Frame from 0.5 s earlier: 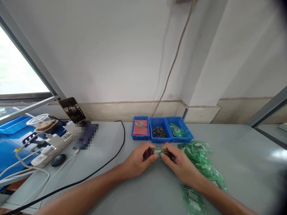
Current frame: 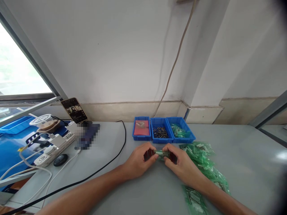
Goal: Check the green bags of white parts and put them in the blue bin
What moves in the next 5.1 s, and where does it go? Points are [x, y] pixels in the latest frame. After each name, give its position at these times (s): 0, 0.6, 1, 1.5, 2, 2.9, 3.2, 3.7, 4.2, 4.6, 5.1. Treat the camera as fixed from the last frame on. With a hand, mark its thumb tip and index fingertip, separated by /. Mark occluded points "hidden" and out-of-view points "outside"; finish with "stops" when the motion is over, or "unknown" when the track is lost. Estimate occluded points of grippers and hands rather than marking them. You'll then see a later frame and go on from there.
small green bag of white parts: [161, 153] [161, 154] [162, 155] [162, 155] [161, 155] [162, 155] stops
right hand: [166, 158]/[165, 158] [167, 158]/[165, 159] [168, 158]/[167, 160] [168, 157]/[167, 159] [168, 157]/[166, 157] [168, 161]/[166, 158] [170, 161]/[168, 156] [169, 166]/[167, 159] [170, 164]/[168, 158] stops

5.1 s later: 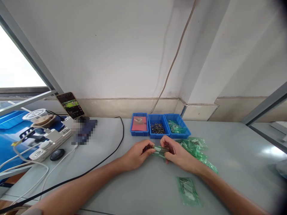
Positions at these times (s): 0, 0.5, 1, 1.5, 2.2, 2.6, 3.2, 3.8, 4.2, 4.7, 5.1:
small green bag of white parts: [160, 151] [156, 145] [157, 146] [157, 146] [156, 144] stops
left hand: [155, 150]/[154, 152] [153, 144]/[151, 148] [155, 148]/[152, 149] [154, 148]/[153, 149] [153, 150]/[155, 141] [152, 145]/[155, 142] [151, 143]/[154, 142] [151, 144]/[155, 142] [152, 145]/[156, 142] [154, 147]/[156, 146] [153, 147]/[152, 148]
right hand: [166, 157]/[165, 149] [160, 151]/[163, 150] [163, 149]/[163, 151] [163, 151]/[163, 149] [164, 145]/[159, 142] [159, 149]/[158, 143] [159, 148]/[157, 140] [159, 147]/[157, 144] [159, 147]/[158, 145] [160, 145]/[160, 149] [160, 145]/[159, 148]

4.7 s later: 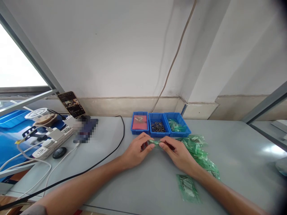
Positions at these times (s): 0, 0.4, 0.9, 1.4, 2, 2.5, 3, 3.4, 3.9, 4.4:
left hand: [154, 145]/[156, 144] [153, 145]/[153, 146] [154, 146]/[150, 149] [152, 143]/[147, 150] [155, 147]/[151, 145] [153, 145]/[154, 139] [152, 143]/[153, 136] stops
right hand: [160, 143]/[160, 147] [160, 143]/[160, 146] [160, 143]/[160, 144] [158, 147]/[157, 141] [159, 144]/[167, 154] [159, 145]/[159, 149] [160, 143]/[158, 136] [160, 144]/[157, 138] [161, 143]/[159, 137] [162, 141]/[160, 137]

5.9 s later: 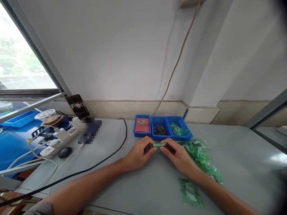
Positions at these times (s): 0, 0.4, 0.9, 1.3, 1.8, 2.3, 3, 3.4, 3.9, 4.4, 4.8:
small green bag of white parts: [158, 145] [159, 146] [158, 145] [158, 145] [158, 144] [157, 148] [158, 146] [164, 141] [178, 129] stops
left hand: [156, 148]/[155, 149] [154, 148]/[157, 141] [154, 146]/[152, 150] [153, 144]/[151, 149] [154, 146]/[155, 147] [153, 144]/[154, 145] [156, 148]/[153, 150] [155, 149]/[155, 146] [154, 147]/[155, 146] stops
right hand: [162, 147]/[161, 148] [164, 144]/[163, 138] [162, 147]/[162, 145] [164, 144]/[167, 146] [166, 142]/[163, 144] [165, 146]/[161, 147] [161, 150]/[160, 146] [170, 143]/[165, 141] [183, 136]/[179, 137] [179, 135]/[177, 136] [171, 147]/[173, 153]

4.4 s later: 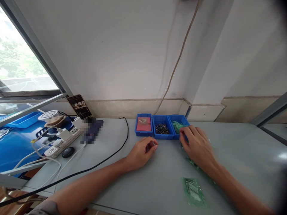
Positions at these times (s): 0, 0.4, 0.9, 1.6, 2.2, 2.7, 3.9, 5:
small green bag of white parts: hidden hidden [176, 147] [172, 153] [162, 147] [160, 147] [160, 146] [161, 141]
right hand: [182, 134]/[180, 135] [173, 146]/[175, 152] [171, 146]/[175, 150] [167, 152]/[175, 153] [167, 146]/[166, 152] [165, 149]/[164, 153] [165, 148]/[168, 152] [168, 143]/[169, 147]

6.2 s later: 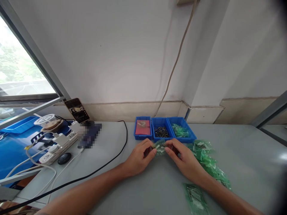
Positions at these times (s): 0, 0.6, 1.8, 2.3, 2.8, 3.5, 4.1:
small green bag of white parts: [160, 147] [162, 151] [160, 151] [160, 151] [160, 152] [161, 153] [162, 154]
left hand: [156, 150]/[153, 154] [158, 153]/[157, 153] [158, 154]/[157, 156] [159, 155]/[156, 157] [158, 154]/[158, 155] [159, 155]/[158, 158] [159, 155]/[159, 155]
right hand: [166, 148]/[165, 148] [167, 146]/[169, 151] [164, 151]/[164, 152] [164, 152]/[163, 154] [163, 153]/[164, 155] [163, 152]/[165, 157] [166, 152]/[169, 158]

